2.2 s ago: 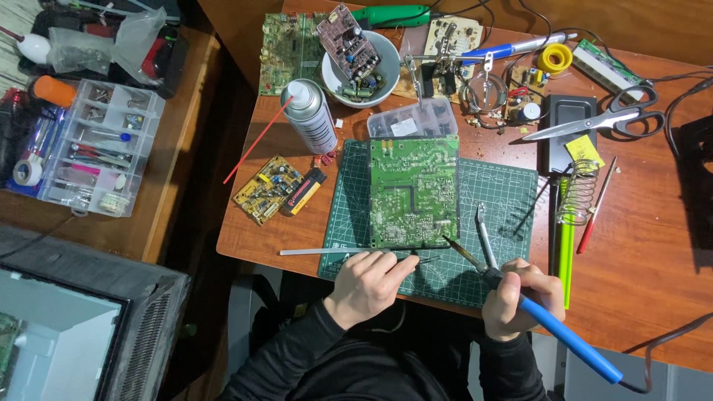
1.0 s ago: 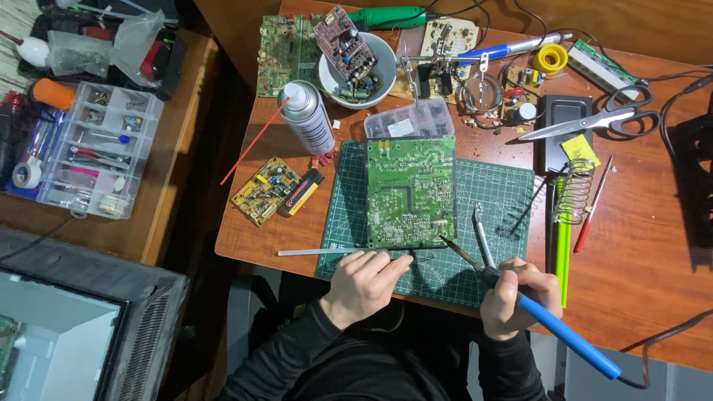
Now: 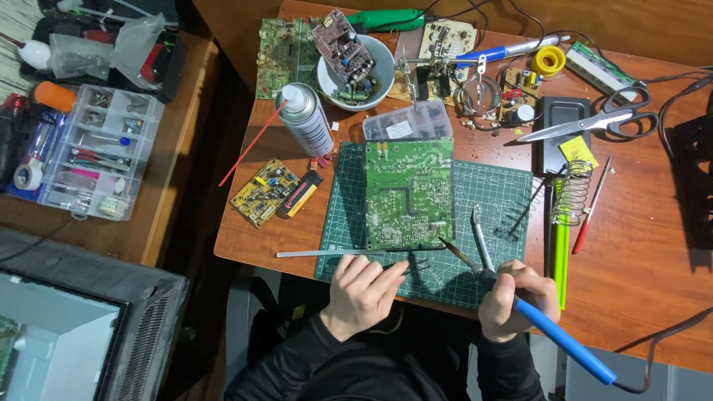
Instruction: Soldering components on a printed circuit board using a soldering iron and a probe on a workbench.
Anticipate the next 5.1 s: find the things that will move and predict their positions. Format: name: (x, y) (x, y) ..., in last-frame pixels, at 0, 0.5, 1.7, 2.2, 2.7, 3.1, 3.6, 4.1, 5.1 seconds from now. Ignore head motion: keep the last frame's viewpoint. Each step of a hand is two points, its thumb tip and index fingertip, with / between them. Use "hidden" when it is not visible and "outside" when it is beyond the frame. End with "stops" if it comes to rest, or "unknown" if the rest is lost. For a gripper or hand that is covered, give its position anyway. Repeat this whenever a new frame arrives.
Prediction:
black curved tweezers: (399, 266) (400, 268) (402, 269) (403, 253) (399, 262) (399, 261) (400, 262) (399, 262) (403, 251)
left hand: (402, 273)/(404, 262) (406, 273)/(405, 262) (403, 271)/(406, 265) (405, 251)/(407, 244) (404, 268)/(404, 259) (404, 265)/(405, 259) (406, 267)/(404, 261) (403, 266)/(404, 261) (404, 254)/(405, 244)

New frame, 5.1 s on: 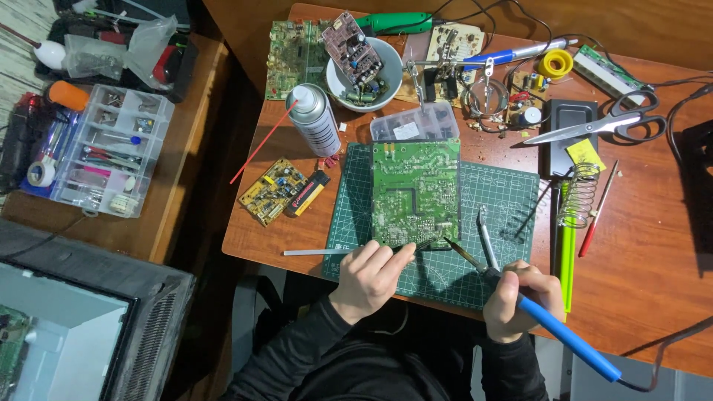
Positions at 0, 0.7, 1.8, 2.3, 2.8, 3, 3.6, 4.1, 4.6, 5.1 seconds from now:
blue-handled soldering iron: (531, 309) (529, 306) (517, 302) stops
right hand: (513, 276)/(515, 287) (507, 271)/(508, 281) (494, 268)/(497, 279) stops

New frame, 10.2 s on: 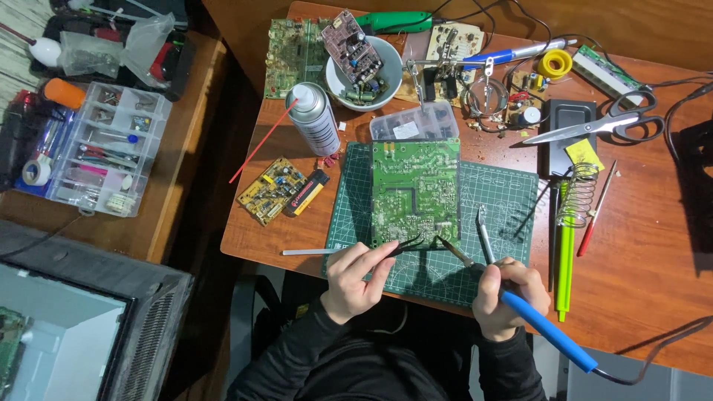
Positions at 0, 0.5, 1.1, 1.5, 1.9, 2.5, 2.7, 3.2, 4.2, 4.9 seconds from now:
black curved tweezers: (397, 250) (393, 249) (367, 221) (374, 224) (376, 232) stops
left hand: (391, 258)/(394, 243) (386, 256)/(391, 242) (404, 245)/(363, 235) (403, 246)/(372, 228) (404, 251)/(371, 234) (404, 253)/(371, 245) (403, 253)/(371, 246) (403, 253)/(372, 242) stops
right hand: (494, 267)/(496, 279) (497, 265)/(498, 279) (505, 270)/(506, 281) (505, 270)/(506, 281) (493, 270)/(493, 279) (493, 270)/(493, 279) (489, 266)/(490, 280) (489, 266)/(489, 280) (494, 268)/(494, 278) (480, 269)/(484, 277)

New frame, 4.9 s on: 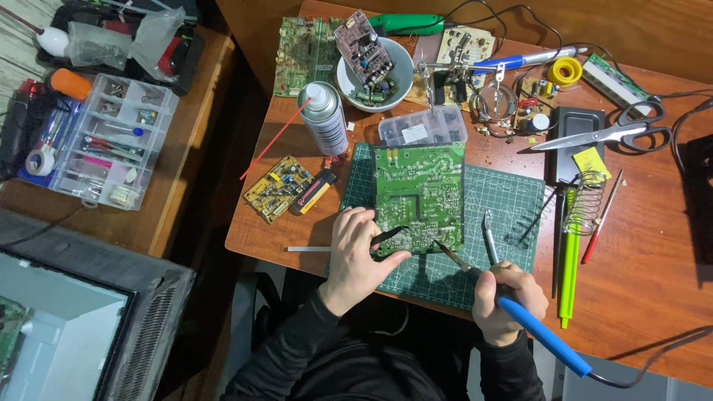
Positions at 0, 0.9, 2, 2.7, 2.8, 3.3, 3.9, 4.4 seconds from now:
right hand: (487, 273)/(490, 281) (489, 275)/(494, 284) (487, 274)/(492, 284) (497, 276)/(500, 284) (503, 278)/(504, 289) (492, 274)/(496, 282) (497, 273)/(499, 282) (497, 270)/(497, 283)

